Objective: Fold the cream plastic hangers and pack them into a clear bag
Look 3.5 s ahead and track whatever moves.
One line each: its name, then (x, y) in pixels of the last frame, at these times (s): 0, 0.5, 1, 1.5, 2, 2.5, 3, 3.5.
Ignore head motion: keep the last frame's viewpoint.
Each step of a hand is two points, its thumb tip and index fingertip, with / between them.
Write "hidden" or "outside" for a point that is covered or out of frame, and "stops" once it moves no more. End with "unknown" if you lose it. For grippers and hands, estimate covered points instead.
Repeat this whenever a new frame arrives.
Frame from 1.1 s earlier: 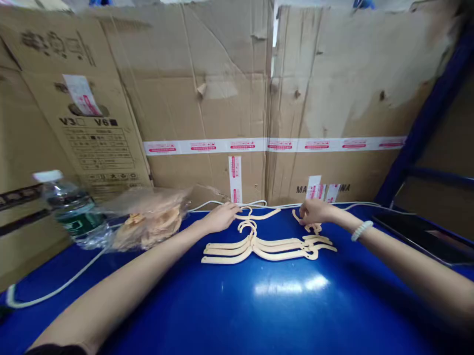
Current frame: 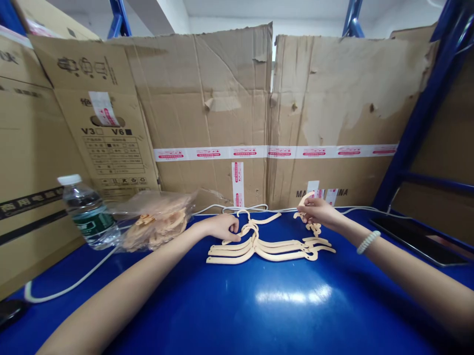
cream plastic folding hanger: (250, 222) (255, 203) (255, 240) (256, 247) (256, 246) (256, 250) (255, 240) (256, 255)
cream hanger extension piece: (304, 202) (311, 213) (310, 224) (308, 237) (308, 234) (309, 234) (319, 228) (319, 256)
left hand: (239, 236)/(235, 233) (237, 213)/(239, 207) (222, 256)/(229, 259) (224, 261)/(232, 261) (223, 261)/(232, 261) (224, 263)/(235, 261) (228, 265)/(232, 255) (224, 266)/(230, 266)
right hand: (292, 208)/(303, 209) (302, 222)/(309, 220) (300, 236)/(301, 237) (299, 247)/(300, 253) (299, 247)/(305, 251) (300, 248)/(306, 252) (306, 234)/(304, 231) (318, 252)/(321, 253)

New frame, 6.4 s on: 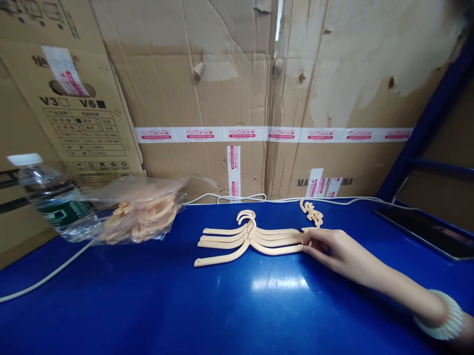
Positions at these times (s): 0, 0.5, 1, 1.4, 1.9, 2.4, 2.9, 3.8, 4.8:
cream plastic folding hanger: (248, 243) (248, 241) (250, 241) (250, 242) (250, 243) (247, 242) (251, 226) (251, 230) (251, 230)
cream plastic folding hanger: (249, 238) (249, 238) (249, 238) (249, 238) (249, 238) (248, 236) (251, 221) stops
cream plastic folding hanger: (250, 233) (250, 233) (250, 233) (250, 233) (250, 233) (249, 231) (251, 216) stops
cream plastic folding hanger: (250, 228) (250, 228) (250, 228) (250, 228) (250, 228) (249, 226) (252, 212) stops
cream hanger extension piece: hidden (312, 247) (322, 242) (322, 242) (322, 242) (329, 243) (324, 237) (315, 227) (315, 227)
cream hanger extension piece: hidden hidden hidden hidden hidden hidden hidden (307, 201) (226, 265)
right hand: (303, 245)/(306, 251) (305, 239)/(306, 244) (315, 211)/(312, 209) (305, 207)/(310, 206) unknown

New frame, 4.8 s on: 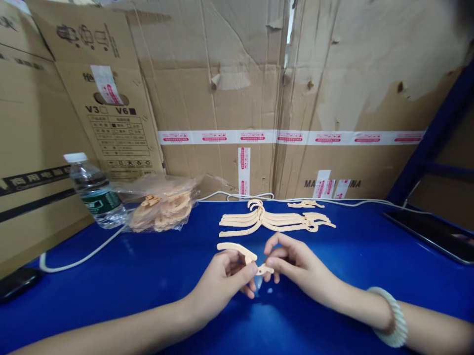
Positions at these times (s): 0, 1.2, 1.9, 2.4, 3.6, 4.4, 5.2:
cream plastic folding hanger: (260, 223) (279, 225) (282, 234) (279, 236) (274, 212) (267, 237) (266, 228)
cream hanger extension piece: (320, 224) hidden hidden hidden hidden (351, 246) (331, 231)
cream hanger extension piece: (239, 249) (202, 229) (207, 232) (204, 234) (199, 213) (195, 255) (201, 239)
left hand: (262, 263)/(255, 267) (223, 232)/(216, 239) (223, 238)/(217, 245) (223, 239)/(222, 244) (241, 280)/(245, 276) (242, 303)/(252, 270) (237, 287)/(249, 261)
right hand: (265, 254)/(268, 255) (299, 232)/(292, 232) (302, 238)/(295, 236) (301, 239)/(294, 237) (299, 236)/(292, 233) (300, 245)/(296, 250) (326, 223)/(321, 223)

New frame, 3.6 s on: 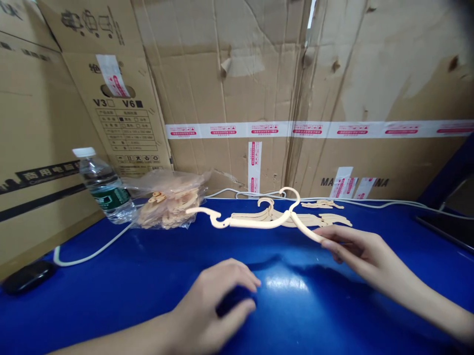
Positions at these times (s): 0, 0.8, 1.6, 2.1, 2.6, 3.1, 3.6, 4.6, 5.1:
cream plastic folding hanger: (290, 213) (281, 241) (279, 231) stops
cream hanger extension piece: hidden (384, 257) (355, 237) (350, 237) (353, 241) (360, 244) stops
cream hanger extension piece: (207, 212) (202, 257) (208, 240) stops
left hand: (253, 291)/(258, 287) (254, 316)/(265, 278) (248, 296)/(262, 267) (248, 299)/(261, 270) (248, 294)/(258, 265) (245, 299)/(259, 272) (245, 302)/(264, 282) (267, 314)/(289, 297) (269, 315)/(292, 287)
right hand: (321, 243)/(311, 238) (319, 251)/(314, 257) (350, 228)/(342, 227) (366, 240)/(367, 244) (361, 240)/(363, 245) (366, 238)/(369, 245) (360, 234)/(357, 236) (323, 204)/(318, 204) (316, 196)/(315, 200)

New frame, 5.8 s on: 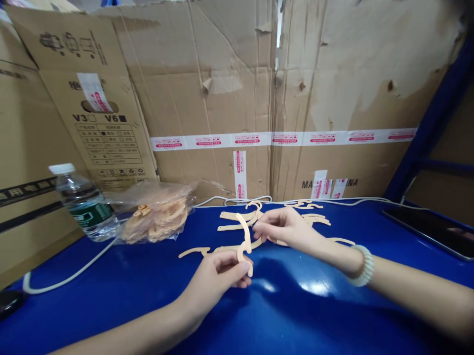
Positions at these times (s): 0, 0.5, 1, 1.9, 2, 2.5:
cream plastic folding hanger: (252, 223) (260, 212) (280, 227) (276, 255) (275, 257) (273, 240)
cream hanger extension piece: (245, 242) (206, 239) (198, 237) (195, 241) (194, 240) (188, 243)
left hand: (256, 263)/(252, 269) (231, 248)/(225, 253) (220, 244)/(211, 247) (222, 253)/(207, 256) (221, 254)/(207, 255) (219, 249)/(205, 254)
right hand: (255, 227)/(256, 234) (283, 224)/(284, 225) (302, 236)/(298, 234) (306, 253)/(295, 253) (307, 255)/(295, 254) (301, 256)/(293, 253)

